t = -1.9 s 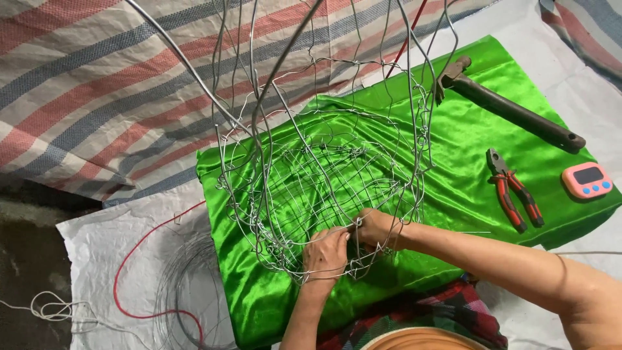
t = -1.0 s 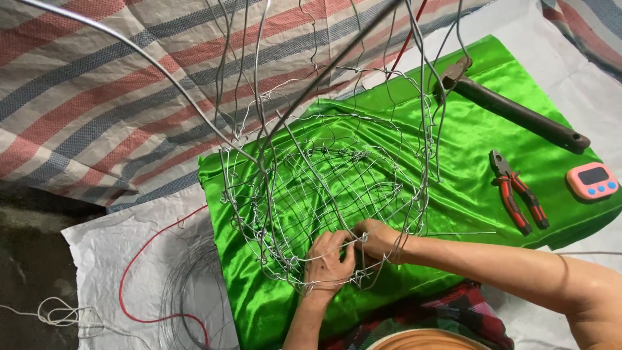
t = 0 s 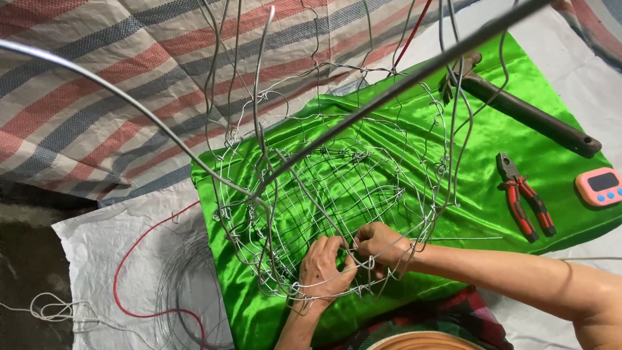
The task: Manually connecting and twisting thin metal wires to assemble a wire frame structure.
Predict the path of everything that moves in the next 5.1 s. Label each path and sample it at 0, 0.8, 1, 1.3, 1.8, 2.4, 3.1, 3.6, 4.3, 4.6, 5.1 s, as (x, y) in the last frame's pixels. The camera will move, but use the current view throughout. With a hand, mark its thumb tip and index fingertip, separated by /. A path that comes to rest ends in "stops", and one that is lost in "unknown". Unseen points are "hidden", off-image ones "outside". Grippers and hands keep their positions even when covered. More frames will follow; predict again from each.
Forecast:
wire frame basket: (328, 182) (330, 180) (329, 180) (327, 181) (320, 181) (316, 183) (312, 182) (310, 182) (312, 183) (311, 182) (317, 181)
short thin straight wire: (428, 240) (426, 239) (425, 239) (424, 239) (422, 239) (422, 236) (416, 223) (402, 214) (404, 217) (395, 211) (389, 226)
left hand: (347, 259)/(342, 249) (353, 254)/(349, 248) (343, 252)/(342, 246) (349, 259)/(348, 251) (340, 252)/(345, 249) (338, 254)/(342, 249) (351, 259)/(351, 238) (352, 264)/(355, 238) (351, 264)/(343, 241) (352, 264)/(347, 243) (328, 265)/(327, 247)
right hand: (359, 249)/(357, 252) (357, 251)/(355, 254) (358, 249)/(354, 253) (365, 231)/(358, 230) (461, 249)/(450, 238) (451, 233)/(446, 234) (440, 218)/(431, 217) (428, 202)/(422, 202) (439, 199)/(428, 198) (423, 197)/(411, 199) (435, 217)/(435, 207)

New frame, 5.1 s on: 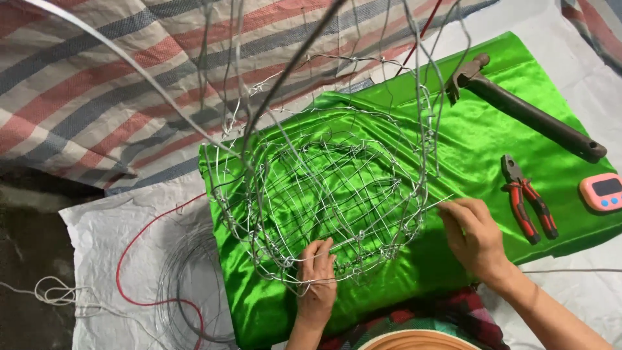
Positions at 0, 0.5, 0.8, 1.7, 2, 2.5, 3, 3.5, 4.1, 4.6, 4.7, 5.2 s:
wire frame basket: (323, 175) (330, 174) (334, 171) (336, 173) (339, 171) (339, 174) (342, 172) stops
left hand: (331, 258)/(330, 240) (325, 270)/(321, 254) (324, 266)/(320, 249) (324, 262)/(327, 252) (331, 261)/(333, 269) (339, 263)/(337, 252) (337, 264)/(334, 259) stops
right hand: (440, 214)/(440, 204) (364, 237)/(360, 232) (340, 249)/(335, 247) (331, 253)/(321, 252) (331, 256)/(327, 256) (333, 262)/(337, 259) (341, 253)/(340, 252) (340, 255)/(342, 249) (338, 248)/(332, 239) (363, 227)/(362, 232) (367, 234)/(367, 236) (368, 237)/(371, 245)

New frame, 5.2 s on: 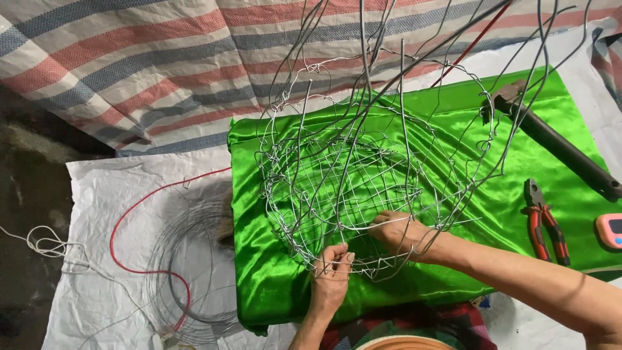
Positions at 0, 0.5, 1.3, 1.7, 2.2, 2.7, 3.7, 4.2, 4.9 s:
wire frame basket: (369, 166) (366, 165) (359, 166) (362, 164) (360, 159) (359, 160) (340, 170) (336, 170) (333, 169)
short thin straight wire: (410, 232) (407, 231) (400, 233) (400, 230) (404, 227) (402, 228) stops
left hand: (351, 256)/(348, 248) (349, 256)/(347, 248) (337, 264)/(339, 247) (329, 257)/(330, 243) (333, 243)/(334, 240) (328, 244)/(332, 248) (337, 243)/(335, 227) (335, 241)/(334, 229) (403, 212)/(398, 204)
right hand: (381, 233)/(383, 242) (386, 231)/(388, 238) (356, 227)/(353, 230) (347, 232)/(334, 232) (352, 238)/(331, 228) (344, 222)/(338, 222) (461, 238)/(449, 227) (458, 214)/(461, 219) (461, 217)/(452, 221)

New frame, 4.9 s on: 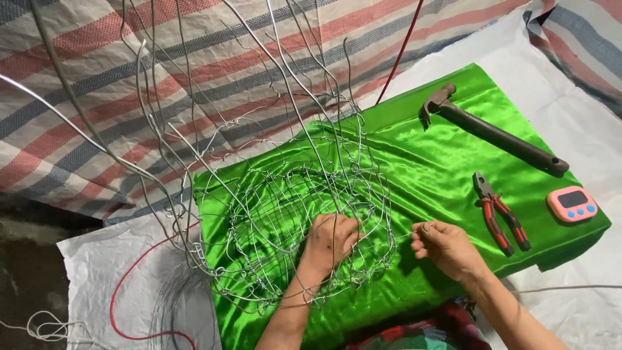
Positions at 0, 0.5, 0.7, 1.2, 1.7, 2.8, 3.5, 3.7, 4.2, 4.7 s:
wire frame basket: (290, 206) (292, 204) (291, 202) (286, 206) (290, 207) (286, 213) (295, 206) (296, 203) (302, 205) (314, 198)
short thin straight wire: (364, 248) (361, 247) (361, 246) (356, 249) (362, 249) (352, 252) (358, 261) (356, 264) (354, 272) (365, 260)
left hand: (362, 233)/(358, 225) (360, 239)/(362, 239) (357, 235)/(363, 237) (360, 232)/(369, 232) (363, 237)/(373, 230) (375, 244)/(373, 239) (333, 235)/(339, 229) (304, 257)/(306, 250) (308, 314)/(308, 303) (305, 307)/(302, 290)
right hand: (421, 225)/(416, 230) (422, 223)/(412, 226) (425, 221)/(414, 226) (416, 225)/(410, 231) (419, 231)/(413, 231) (401, 236)/(406, 240) (411, 232)/(405, 235) (411, 237)/(407, 235) (395, 263)/(380, 252) (346, 256)/(343, 264)

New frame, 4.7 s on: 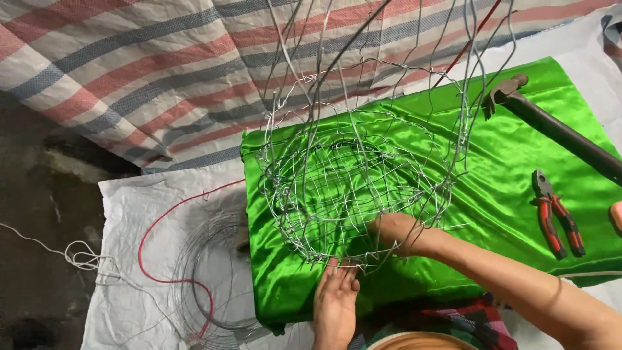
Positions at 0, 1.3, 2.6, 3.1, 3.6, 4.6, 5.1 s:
wire frame basket: (360, 170) (371, 169) (369, 174) (365, 175) (366, 174) (364, 181) (379, 179)
short thin straight wire: (403, 238) (403, 241) (404, 240) (401, 239) (404, 239) (403, 246) (400, 251)
left hand: (340, 272)/(334, 257) (366, 257)/(362, 242) (369, 256)/(370, 249) (369, 262)/(364, 247) (320, 267)/(331, 259) (327, 271)/(329, 270) (324, 277)/(329, 272)
right hand: (382, 232)/(379, 240) (373, 245)/(375, 242) (374, 247)/(382, 246) (372, 246)/(379, 245) (356, 237)/(358, 238) (336, 268)/(345, 265) (333, 269)/(337, 269)

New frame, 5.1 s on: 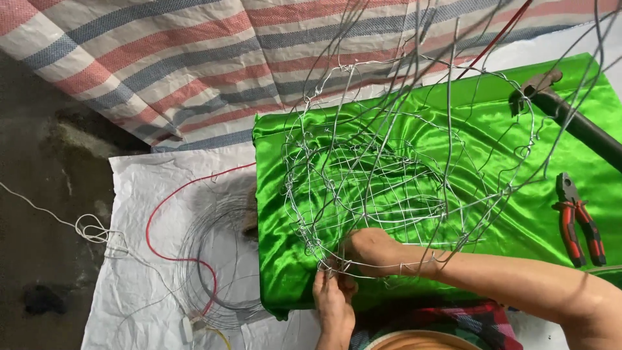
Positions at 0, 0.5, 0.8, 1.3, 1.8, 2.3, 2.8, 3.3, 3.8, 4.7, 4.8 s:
wire frame basket: (397, 173) (395, 175) (396, 177) (398, 179) (394, 179) (374, 181) (361, 190) (357, 189) (337, 192) (339, 185) (338, 183)
short thin straight wire: (413, 248) (415, 249) (415, 251) (416, 253) (414, 253) (403, 260) (417, 263) (410, 261) (402, 265) stops
left hand: (332, 268)/(337, 264) (335, 269)/(337, 264) (336, 265)/(341, 266) (343, 273)/(342, 267) (346, 273)/(344, 268) (337, 265)/(343, 258) (337, 276)/(336, 262) (347, 300)/(334, 281) (397, 304)/(385, 278) (413, 273)/(412, 274) (412, 272)/(412, 273)
right hand: (343, 261)/(346, 261) (341, 249)/(340, 250) (345, 250)/(344, 251) (348, 259)/(348, 253) (349, 254)/(348, 252) (421, 254)/(410, 253) (485, 276)/(487, 261) (477, 270)/(474, 256) (462, 277)/(462, 275) (461, 272)/(462, 269) (461, 274)/(462, 270)

